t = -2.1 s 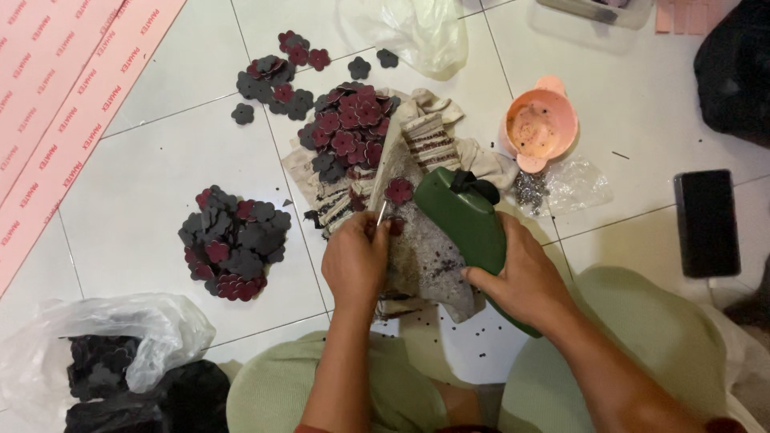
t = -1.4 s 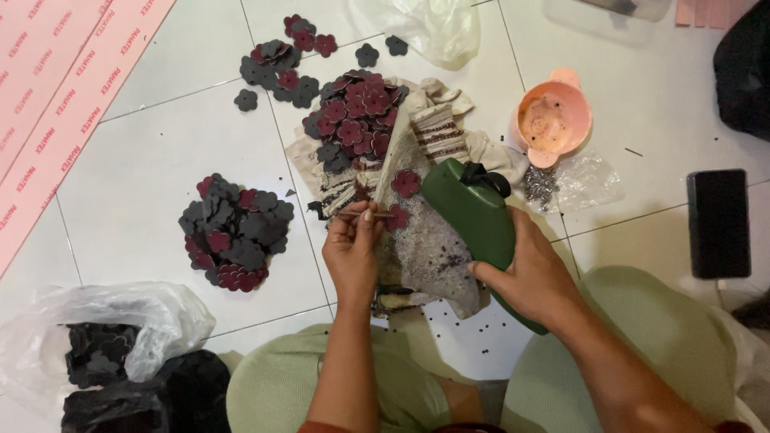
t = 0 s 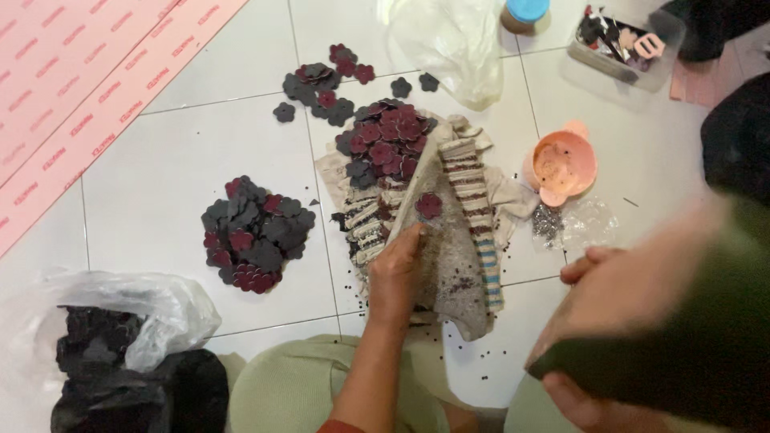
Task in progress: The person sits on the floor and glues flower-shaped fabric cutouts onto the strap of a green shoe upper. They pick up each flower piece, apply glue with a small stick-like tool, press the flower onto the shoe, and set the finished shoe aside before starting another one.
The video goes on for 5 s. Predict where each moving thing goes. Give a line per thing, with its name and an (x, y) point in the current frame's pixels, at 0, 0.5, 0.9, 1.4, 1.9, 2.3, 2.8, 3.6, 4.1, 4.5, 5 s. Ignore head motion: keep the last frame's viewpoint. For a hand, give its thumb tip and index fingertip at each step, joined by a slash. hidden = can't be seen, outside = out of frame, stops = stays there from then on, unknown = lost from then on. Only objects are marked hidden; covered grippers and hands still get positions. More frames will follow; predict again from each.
green shoe last: (680, 331) (646, 241) (500, 232) (510, 225) (524, 231) (508, 220) stops
thin metal hole punch: hidden hidden hidden hidden (422, 235) (418, 216) (420, 219) (306, 188) (286, 188) (168, 256) (165, 267)
maroon flower cutout: hidden hidden hidden hidden hidden hidden (453, 232) (448, 211) (461, 214) hidden hidden
left hand: (415, 244)/(419, 227) (420, 239)/(424, 224) (420, 238)/(424, 221) (422, 238)/(425, 222) (428, 234)/(425, 221) (425, 222)/(419, 213) (434, 217)/(430, 212) (308, 180)/(309, 184) (281, 184)/(287, 182) (158, 261)/(149, 251) (159, 271)/(153, 262)
right hand: (501, 343)/(564, 246) (539, 335)/(601, 227) (506, 314)/(531, 251) (495, 275)/(527, 230) (502, 262)/(555, 231) (473, 254)/(490, 213) (469, 235)/(474, 217) (449, 215)/(458, 188) (436, 222)/(441, 207) (354, 205)/(353, 189) (251, 216)/(247, 181)

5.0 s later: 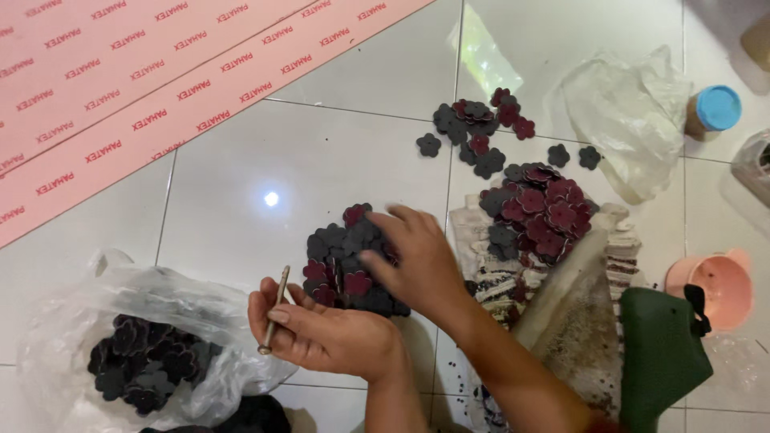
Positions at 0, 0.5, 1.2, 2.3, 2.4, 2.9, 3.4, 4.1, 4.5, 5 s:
green shoe last: (659, 351) (659, 351) (659, 351) (659, 351) (659, 351) (659, 351) (659, 351) (659, 351) (627, 358) (618, 356)
thin metal hole punch: (276, 309) (284, 299) (302, 284) (439, 256) (459, 266) (480, 281) (516, 298) (523, 343) (512, 289) (512, 288)
maroon flower cutout: hidden hidden hidden (578, 346) (574, 336) (569, 327) stops
maroon flower cutout: hidden hidden hidden (587, 350) (578, 330) (576, 306) (584, 302) stops
pile of mostly black flower cutouts: (351, 262) (380, 284) (387, 285) (375, 295) stops
left hand: (273, 317)/(259, 297) (280, 308)/(267, 288) (299, 287)/(290, 265) (441, 250)/(445, 242) (463, 265)/(465, 253) (485, 289)/(486, 277) (519, 305)/(521, 289) (537, 347)/(537, 326) (524, 298)/(520, 279) (514, 290)/(517, 282)
right hand: (367, 258)/(374, 216) (413, 262)/(420, 225) (427, 285)/(404, 254) (557, 347)/(557, 337) (561, 337)/(560, 329) (576, 320)/(575, 322) (619, 378)/(650, 360) (546, 432)/(551, 425) (590, 368)/(649, 350) (584, 372)/(619, 358)

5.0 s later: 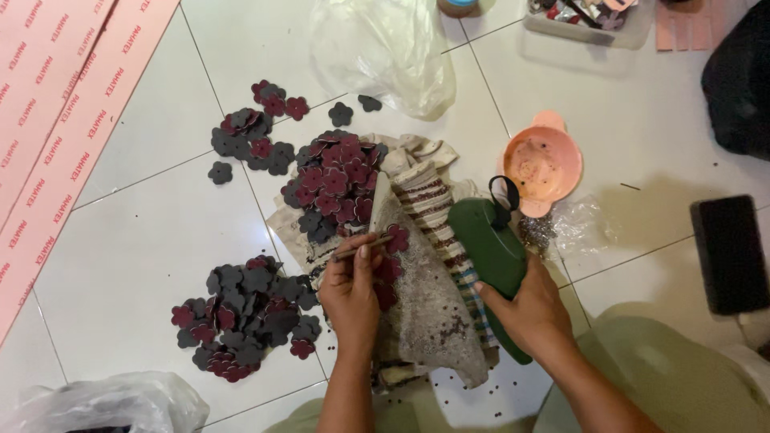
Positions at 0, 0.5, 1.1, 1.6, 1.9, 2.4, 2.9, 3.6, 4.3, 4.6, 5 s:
green shoe last: (493, 259) (495, 258) (495, 258) (506, 258) (661, 281) (623, 265) (588, 234) (442, 246) (464, 258) (461, 260) (453, 260)
thin metal hole punch: (362, 248) (367, 249) (378, 251) hidden hidden hidden hidden hidden (358, 231) (362, 263) (365, 268)
left hand: (363, 250)/(367, 239) (369, 252)/(373, 239) (391, 247)/(385, 236) (397, 248)/(402, 214) (396, 241)/(403, 215) (403, 237)/(406, 213) (404, 234)/(405, 210) (409, 239)/(407, 221) (354, 228)/(358, 214) (364, 263)/(372, 250) (375, 271)/(378, 258)
right hand: (480, 286)/(519, 253) (484, 288)/(521, 261) (480, 297)/(520, 257) (498, 299)/(532, 249) (519, 337)/(561, 245) (494, 352)/(549, 200) (509, 341)/(578, 194) (449, 282)/(468, 211) (465, 292)/(501, 263) (459, 292)/(495, 258) (454, 293)/(485, 250)

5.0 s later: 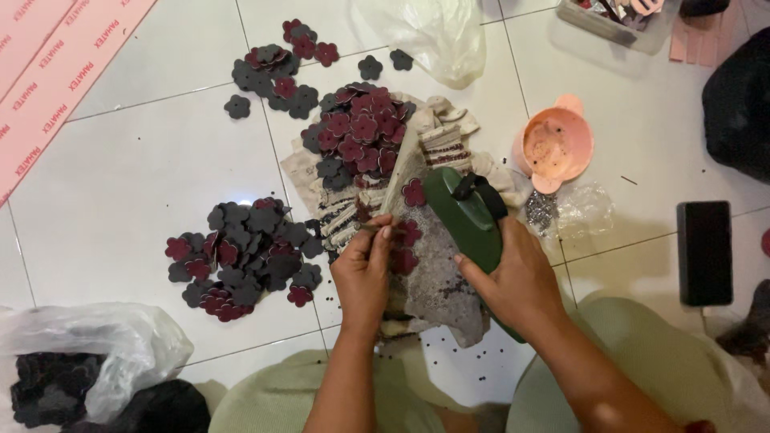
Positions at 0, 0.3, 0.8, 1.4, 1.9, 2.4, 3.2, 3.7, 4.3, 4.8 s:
green shoe last: (468, 226) (468, 226) (488, 225) (511, 242) (577, 240) (578, 239) (461, 257) stops
thin metal hole punch: (375, 227) (377, 228) hidden hidden hidden hidden (355, 222) (372, 257) (376, 258) (394, 264)
left hand: (386, 231)/(389, 220) (389, 232)/(390, 222) (407, 240)/(410, 226) (409, 246)/(414, 222) (414, 238)/(418, 221) (410, 239)/(417, 220) (356, 217)/(365, 208) (382, 259)/(381, 249) (386, 263)/(387, 255) (402, 266)/(402, 255)
right hand: (462, 260)/(496, 222) (461, 263)/(497, 230) (488, 277)/(539, 226) (504, 316)/(542, 239) (504, 307)/(544, 229) (515, 308)/(562, 216) (467, 297)/(494, 238) stops

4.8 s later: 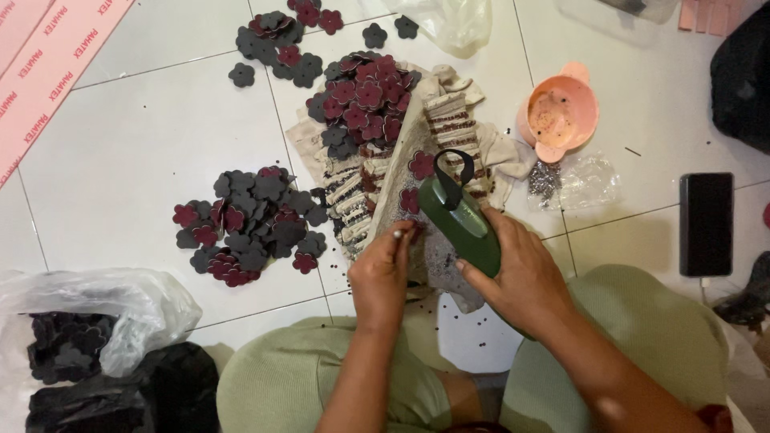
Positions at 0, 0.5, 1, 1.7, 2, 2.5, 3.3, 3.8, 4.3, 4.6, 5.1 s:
green shoe last: (462, 229) (621, 301) (452, 244) (470, 240) (550, 263) (509, 213) (509, 205) stops
thin metal hole punch: (398, 233) hidden hidden hidden hidden (413, 219) (411, 226) (268, 189) (270, 185) (263, 190) (262, 190)
maroon flower cutout: (415, 230) hidden hidden hidden hidden hidden (443, 230) (455, 208) (423, 220) stops
maroon flower cutout: (410, 201) (410, 201) (410, 201) (410, 201) (410, 201) (410, 201) (410, 201) (410, 201) (408, 207) (435, 189) (410, 202)
left hand: (406, 235)/(407, 224) (403, 246)/(412, 222) (420, 248)/(417, 230) (422, 240)/(435, 219) (424, 229)/(428, 211) (419, 224)/(415, 207) (430, 226)/(424, 221) (256, 184)/(264, 182) (261, 179)/(268, 178) (255, 182)/(262, 181) (253, 184)/(259, 181)
right hand: (465, 267)/(494, 209) (500, 334)/(538, 233) (464, 297)/(491, 223) (487, 292)/(507, 218) (480, 300)/(508, 226) (491, 221)/(530, 207) (456, 233)/(456, 219) (436, 216)/(436, 189) (423, 223)/(427, 204) (444, 203)/(452, 198) (425, 223)/(424, 198)

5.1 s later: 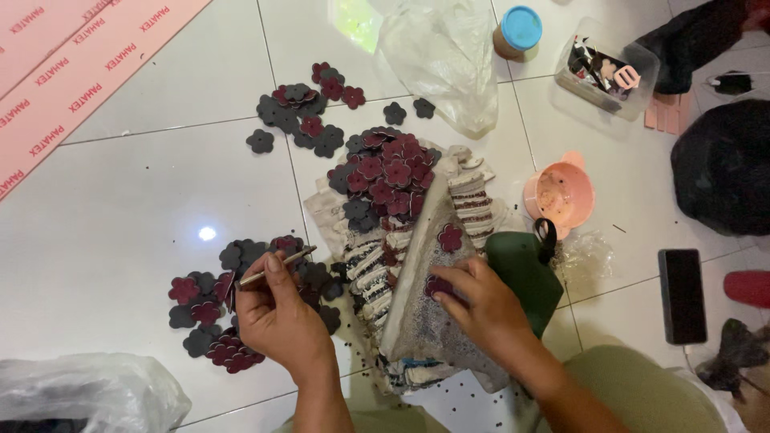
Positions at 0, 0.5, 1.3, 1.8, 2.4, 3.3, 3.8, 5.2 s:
green shoe last: (529, 284) (529, 284) (529, 284) (529, 284) (529, 284) (529, 284) (529, 284) (511, 296)
thin metal hole punch: (278, 266) (272, 267) (221, 300) (229, 293) (229, 291) (269, 266) (398, 256) (424, 275)
maroon flower cutout: (438, 287) (453, 238) hidden hidden hidden hidden hidden hidden
maroon flower cutout: (442, 285) (453, 235) hidden hidden hidden hidden hidden hidden
maroon flower cutout: hidden hidden hidden hidden hidden (375, 259) (438, 268) (438, 268)
left hand: (271, 260)/(273, 255) (264, 263)/(266, 257) (205, 306)/(213, 295) (214, 296)/(224, 287) (216, 292)/(225, 284) (260, 265)/(265, 255) (395, 253)/(401, 239) (431, 274)/(433, 261)
right hand: (438, 296)/(437, 270) (452, 252)/(453, 217) (333, 286)/(325, 261) (353, 275)/(349, 261) (396, 336)/(404, 287) (380, 266)/(381, 246) (472, 289)/(479, 262) (486, 323)/(506, 293)

